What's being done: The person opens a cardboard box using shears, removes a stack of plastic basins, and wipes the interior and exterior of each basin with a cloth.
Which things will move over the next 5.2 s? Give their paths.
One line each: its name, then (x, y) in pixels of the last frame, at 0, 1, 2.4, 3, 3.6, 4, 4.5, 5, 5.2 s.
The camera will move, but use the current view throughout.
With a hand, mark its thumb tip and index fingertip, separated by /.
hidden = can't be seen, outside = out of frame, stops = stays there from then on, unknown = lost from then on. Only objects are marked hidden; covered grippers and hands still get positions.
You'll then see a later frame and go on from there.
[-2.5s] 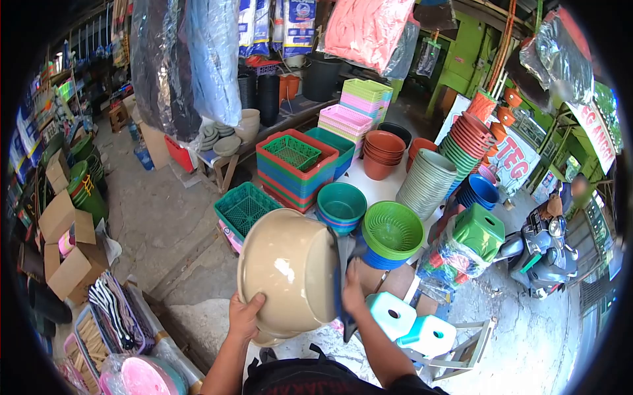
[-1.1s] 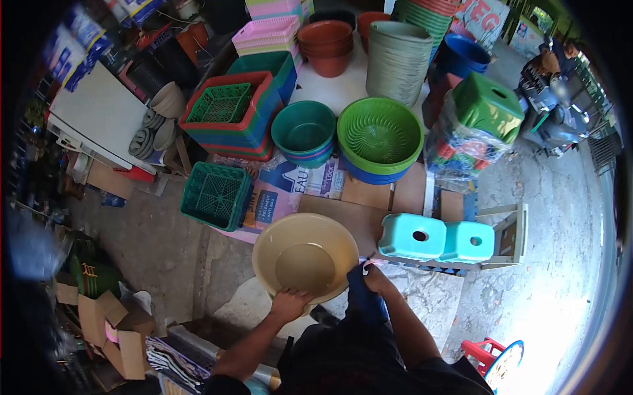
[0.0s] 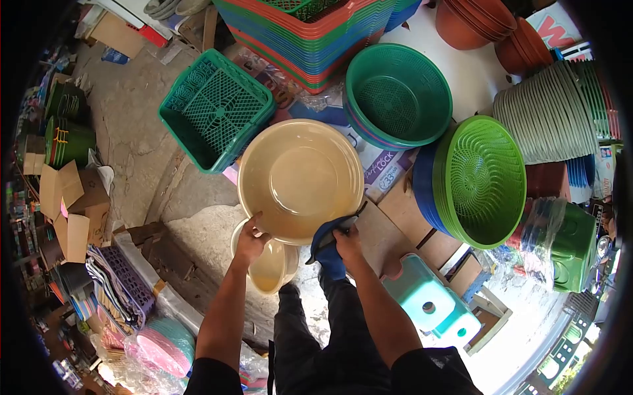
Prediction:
beige plastic basin: (265, 263) (265, 263) (281, 256) (243, 301) (265, 351) (328, 389) outside outside outside
dark blue cloth: (330, 247) (333, 256) (290, 290) (259, 319) (287, 378) (397, 393) outside outside outside
left hand: (270, 236)/(262, 212) (270, 228)/(267, 223) (264, 277)/(251, 282) (225, 326)/(221, 326) outside outside outside outside outside
right hand: (334, 230)/(341, 220) (336, 242)/(342, 238) (301, 278)/(291, 281) (258, 325)/(255, 323) outside/(278, 383) (375, 391)/outside outside outside outside

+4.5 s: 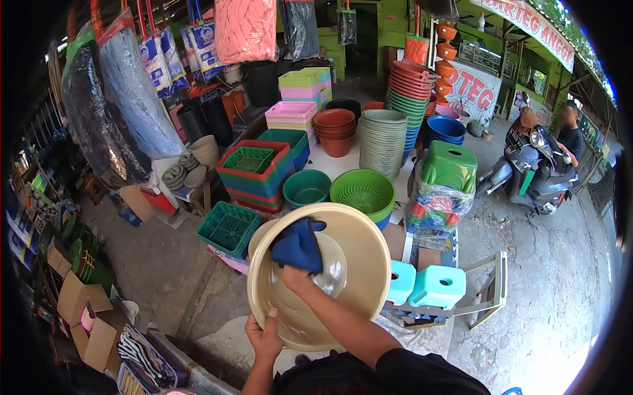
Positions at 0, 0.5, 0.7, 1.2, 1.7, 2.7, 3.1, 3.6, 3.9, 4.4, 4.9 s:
beige plastic basin: (318, 276) (309, 263) (300, 254) (274, 251) (298, 251) (283, 250) (254, 245) (260, 236) (268, 216) (282, 265) (267, 279)
dark blue cloth: (299, 245) (269, 269) (262, 270) (322, 268) (312, 238) (287, 235) (296, 261) (300, 280) (274, 273) (277, 279) (279, 251)
left hand: (274, 312)/(274, 310) (253, 295)/(259, 296) (239, 287)/(245, 285) (235, 285)/(233, 281) (255, 289)/(252, 282) (242, 291)/(242, 284) (217, 286)/(214, 277) (256, 285)/(259, 275) (294, 300)/(285, 283) (236, 285)/(260, 276) (253, 297)/(262, 296)
right hand: (295, 248)/(310, 234) (255, 286)/(253, 278) (253, 294)/(248, 285) (310, 286)/(310, 278) (286, 252)/(295, 225) (269, 253)/(257, 234) (313, 262)/(312, 246) (296, 285)/(308, 275) (277, 282)/(284, 272) (272, 315)/(262, 291) (279, 276)/(276, 253)

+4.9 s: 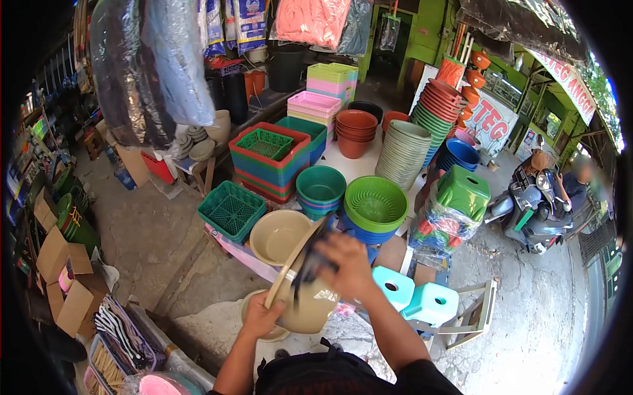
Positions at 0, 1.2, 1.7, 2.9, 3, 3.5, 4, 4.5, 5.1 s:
beige plastic basin: (305, 284) (290, 256) (293, 243) (309, 270) (320, 270) (268, 270) (285, 266) (272, 214) (262, 214)
dark blue cloth: (316, 255) (363, 289) (350, 268) (374, 251) (370, 263) (348, 328) (322, 324) (300, 281) (283, 289)
left hand: (280, 300)/(286, 299) (228, 267)/(246, 258) (247, 259)/(265, 249) (295, 330)/(293, 321) (304, 334)/(299, 327) (256, 321)/(259, 315) (273, 314)/(278, 311) (268, 264)/(258, 259) (258, 267)/(252, 261)
right hand: (312, 281)/(313, 257) (360, 289)/(359, 280) (333, 285)/(341, 266) (348, 266)/(343, 263) (343, 283)/(333, 279) (353, 330)/(352, 316) (326, 292)/(324, 298) (303, 255)/(302, 252) (288, 270)/(290, 261)

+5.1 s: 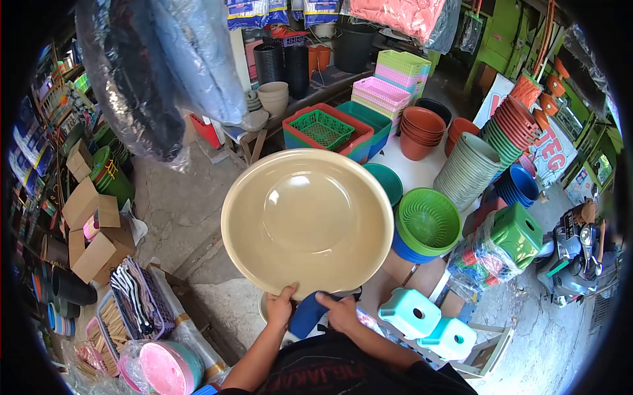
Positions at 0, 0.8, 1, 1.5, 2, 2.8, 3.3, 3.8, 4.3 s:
beige plastic basin: (307, 224) (313, 252) (304, 241) (291, 240) (286, 270) (300, 297) (301, 263) (325, 230) (325, 235)
dark blue cloth: (312, 312) (330, 310) (310, 313) (306, 308) (340, 304) (368, 276) (344, 323) (350, 277) (351, 272)
left hand: (290, 284)/(285, 275) (256, 288)/(252, 276) (286, 299)/(277, 288) (278, 298)/(270, 287) (227, 280)/(230, 269) (251, 290)/(255, 280) (272, 292)/(271, 285) (300, 259)/(299, 256) (306, 259)/(297, 256)
right hand: (322, 295)/(326, 283) (340, 300)/(350, 286) (325, 303)/(333, 291) (318, 297)/(324, 289) (342, 291)/(346, 284) (354, 283)/(360, 278) (340, 302)/(354, 298) (352, 256)/(358, 256) (352, 255)/(356, 258)

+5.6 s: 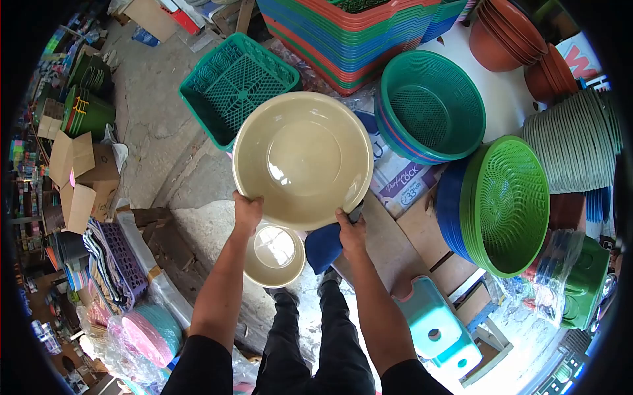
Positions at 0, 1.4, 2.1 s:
beige plastic basin: (303, 161) (305, 190) (300, 167)
dark blue cloth: (325, 245) (333, 280) (330, 318)
left hand: (260, 198)/(249, 191) (259, 233)/(261, 231) (281, 215)/(271, 203)
right hand: (339, 211)/(346, 207) (341, 267)/(350, 260) (330, 319)/(331, 304)

